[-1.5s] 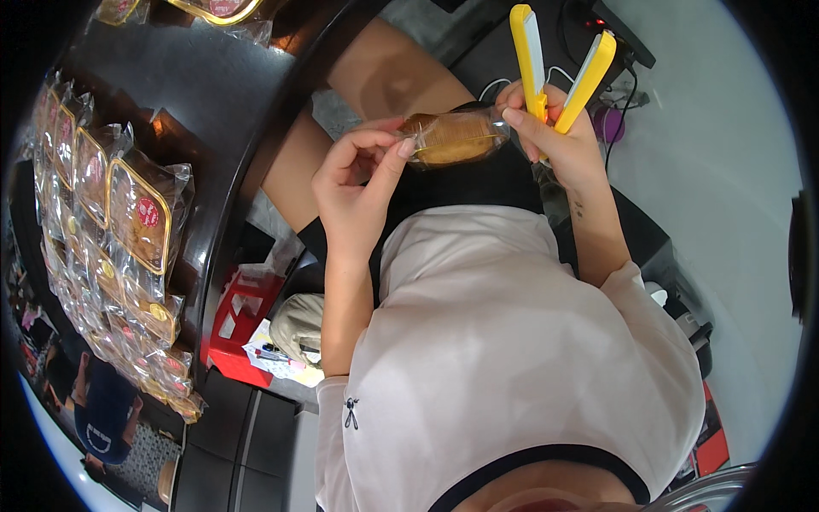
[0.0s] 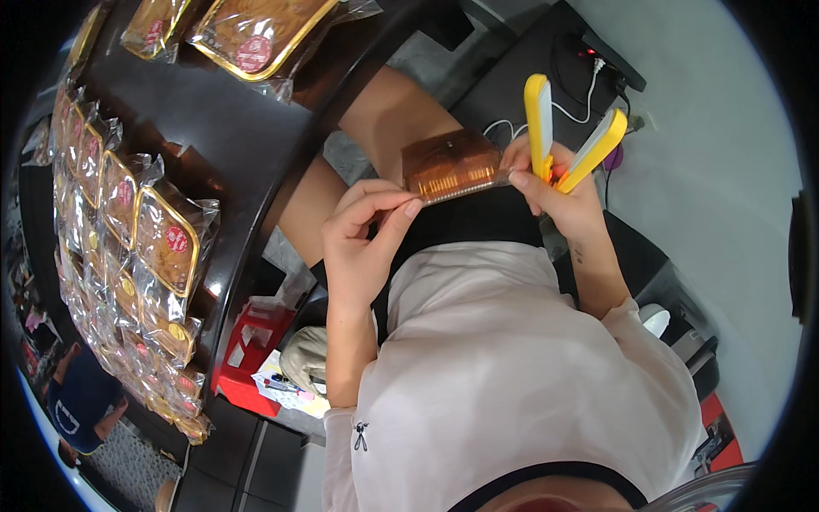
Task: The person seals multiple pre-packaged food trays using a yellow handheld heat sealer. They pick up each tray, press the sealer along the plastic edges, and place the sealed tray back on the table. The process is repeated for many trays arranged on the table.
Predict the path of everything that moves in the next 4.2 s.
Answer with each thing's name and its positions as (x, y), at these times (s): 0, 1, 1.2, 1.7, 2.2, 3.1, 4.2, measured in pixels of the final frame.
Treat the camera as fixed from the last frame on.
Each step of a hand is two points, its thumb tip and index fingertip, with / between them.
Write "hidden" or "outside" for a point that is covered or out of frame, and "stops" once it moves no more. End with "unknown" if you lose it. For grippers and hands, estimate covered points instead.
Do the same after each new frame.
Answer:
yellow handheld heat sealer: (563, 151) (540, 202) (543, 205) (512, 213) (494, 210) (502, 174) (498, 130)
wrapped round mooncake in gold tray: (450, 166) (453, 211) (453, 212) (447, 213) (447, 199) (465, 180) hidden
left hand: (412, 204)/(412, 197) (410, 237)/(419, 240) (412, 237)/(420, 242) (406, 226)/(416, 229) (413, 213)/(420, 217) (425, 156)/(431, 163) (460, 171)/(459, 170)
right hand: (513, 177)/(516, 170) (505, 238)/(510, 225) (510, 238)/(512, 228) (522, 251)/(531, 195) (511, 233)/(527, 194) (516, 199)/(530, 162) (479, 192)/(485, 168)

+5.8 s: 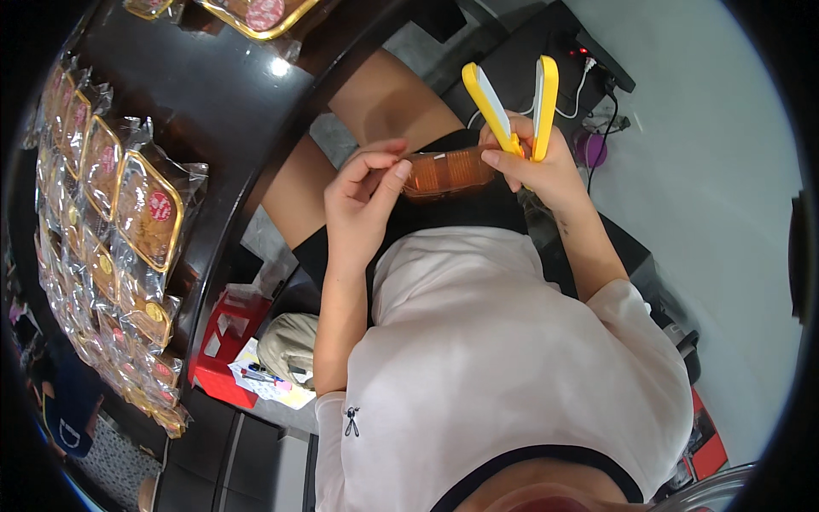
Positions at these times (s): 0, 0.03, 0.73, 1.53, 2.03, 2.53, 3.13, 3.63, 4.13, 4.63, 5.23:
yellow handheld heat sealer: (517, 115) (517, 116) (520, 124) (516, 166) (492, 172) (492, 169) (501, 166) (500, 152) (523, 133) (501, 119) (476, 149)
wrapped round mooncake in gold tray: (448, 174) (447, 176) (456, 182) (459, 187) (457, 191) (454, 190) (457, 179) (460, 170) (474, 138) (415, 205) (430, 223)
left hand: (405, 170)/(404, 166) (402, 169)/(400, 166) (416, 181)/(414, 183) (420, 187)/(416, 185) (418, 186)/(416, 182) (420, 181)/(418, 175) unknown
right hand: (486, 160)/(489, 151) (486, 161)/(489, 152) (543, 159)/(511, 136) (536, 190)/(543, 151) (510, 190)/(518, 156) (512, 185)/(523, 152) (522, 183)/(528, 149) (515, 172)/(525, 148) (524, 128)/(526, 151) (521, 148)/(507, 118) (489, 165)/(493, 159)

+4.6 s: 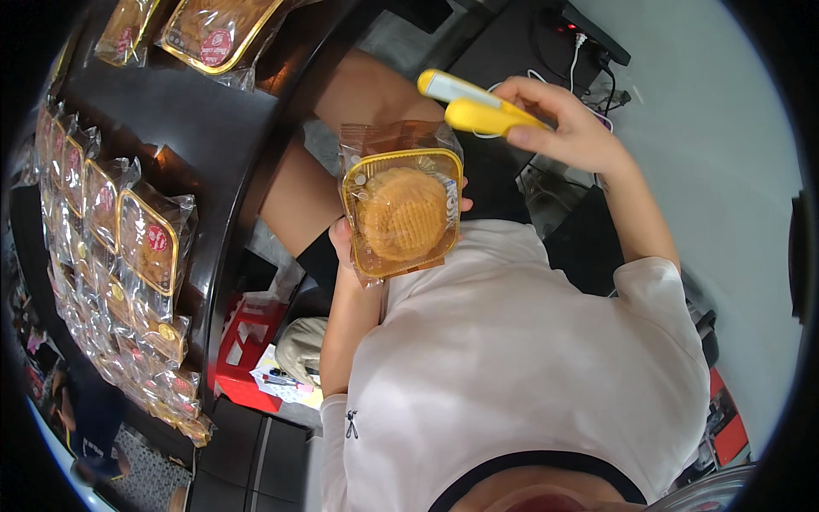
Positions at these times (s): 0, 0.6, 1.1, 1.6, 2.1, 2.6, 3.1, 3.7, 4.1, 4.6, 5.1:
yellow handheld heat sealer: (484, 110) (462, 143) (468, 131) (467, 137) (473, 124) (469, 122) (477, 134) (476, 117) (499, 147) (438, 257) (445, 289)
wrapped round mooncake in gold tray: (403, 209) (424, 223) (430, 194) (423, 202) (433, 192) (430, 189) (412, 194) (407, 162) (387, 214) (391, 255) (408, 268)
left hand: (325, 224)/(428, 155) (368, 217)/(440, 183) (357, 185)/(399, 173) (351, 191)/(395, 181) (361, 183)/(409, 173) (351, 185)/(396, 173) (327, 194)/(378, 183) (324, 182)/(368, 151) (361, 173)/(401, 175) (392, 195)/(427, 210) (414, 206)/(443, 227)
right hand: (507, 138)/(491, 107) (476, 159)/(481, 151) (477, 139)/(482, 143) (482, 157)/(486, 141) (482, 137)/(490, 145) (481, 129)/(485, 141) (490, 147)/(496, 145) (486, 133)/(493, 140) (514, 180)/(497, 126) (476, 259)/(451, 207) (487, 293)/(469, 245)

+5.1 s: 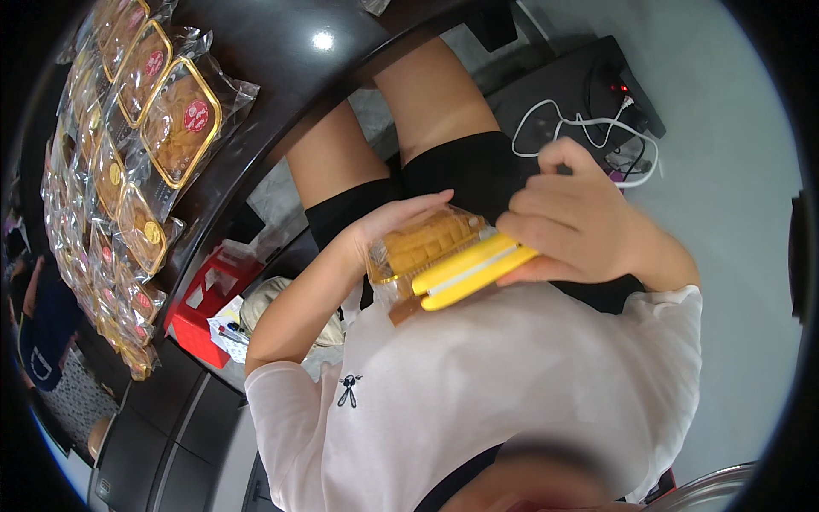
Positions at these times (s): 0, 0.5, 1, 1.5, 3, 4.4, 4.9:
yellow handheld heat sealer: (473, 269) (566, 120) (577, 122) (595, 120) (567, 114) (452, 131) (443, 131)
wrapped round mooncake in gold tray: (422, 250) (435, 183) (459, 177) (445, 168) (441, 157) hidden hidden
left hand: (448, 191)/(466, 221) (357, 156)/(402, 150) (351, 173)/(385, 149) (311, 189)/(356, 136) (315, 169)/(354, 134) unknown
right hand: (510, 284)/(511, 231) (576, 132)/(545, 118) (547, 136)/(536, 140) (609, 125)/(552, 123) (596, 115)/(542, 129) (462, 124)/(446, 149) (456, 129)/(441, 152)

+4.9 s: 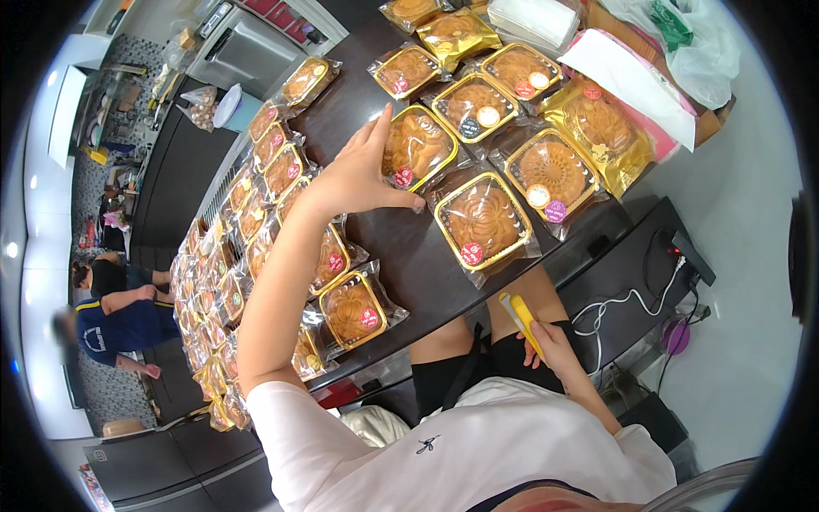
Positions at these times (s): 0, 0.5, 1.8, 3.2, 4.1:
yellow handheld heat sealer: (523, 324) (526, 324) (537, 333) (584, 324) (582, 304)
wrapped mooncake tray with red sticker: (416, 147) (385, 129) (372, 38) hidden hidden
small wrapped mooncake tray with yellow sticker: (305, 79) (305, 79) (312, 78) (541, 363) (539, 360)
left hand: (412, 200)/(386, 107) (384, 166)/(362, 92) (312, 108)/(286, 70) (507, 362)/(507, 323) (512, 340)/(508, 322)
right hand: (532, 324)/(521, 339) (533, 322)/(521, 337) (540, 315)/(527, 332) (561, 351)/(567, 341) (555, 325)/(560, 322)

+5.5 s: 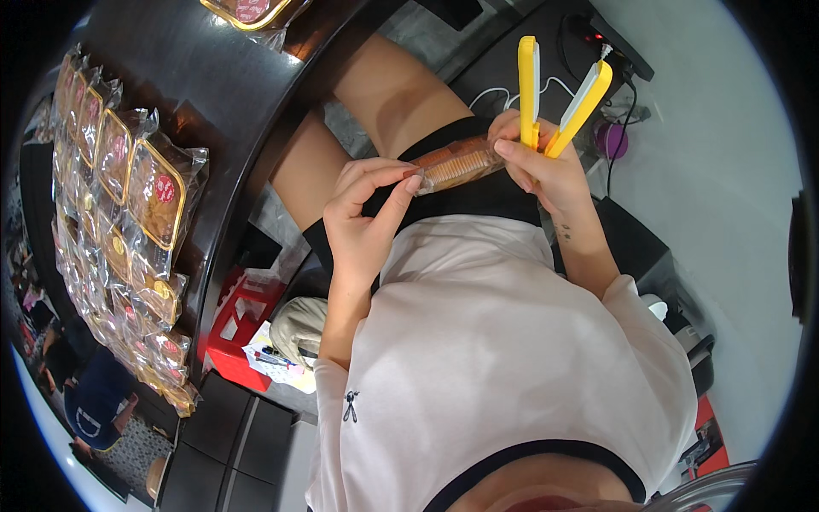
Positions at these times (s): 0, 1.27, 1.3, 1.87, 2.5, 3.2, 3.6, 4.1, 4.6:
yellow handheld heat sealer: (553, 109) (557, 113) (556, 112) (565, 102) (555, 100) (497, 126) (500, 104) (509, 94) (521, 76)
small wrapped mooncake tray with yellow sticker: (457, 164) (453, 145) (452, 144) (450, 133) (452, 131) (450, 130) (462, 113) stops
left hand: (414, 184)/(409, 174) (396, 138)/(402, 143) (394, 137)/(401, 142) (389, 126)/(394, 134) (401, 133)/(405, 141) (407, 115)/(410, 119) (431, 84)/(434, 90) (434, 77)/(435, 84) (419, 74)/(427, 82)
right hand: (500, 147)/(499, 140) (500, 136)/(499, 129) (500, 135)/(499, 128) (501, 129)/(501, 125) (528, 131)/(525, 116) (513, 144)/(526, 125) (515, 118)/(526, 127) (522, 114)/(535, 110) (537, 96)/(540, 102)

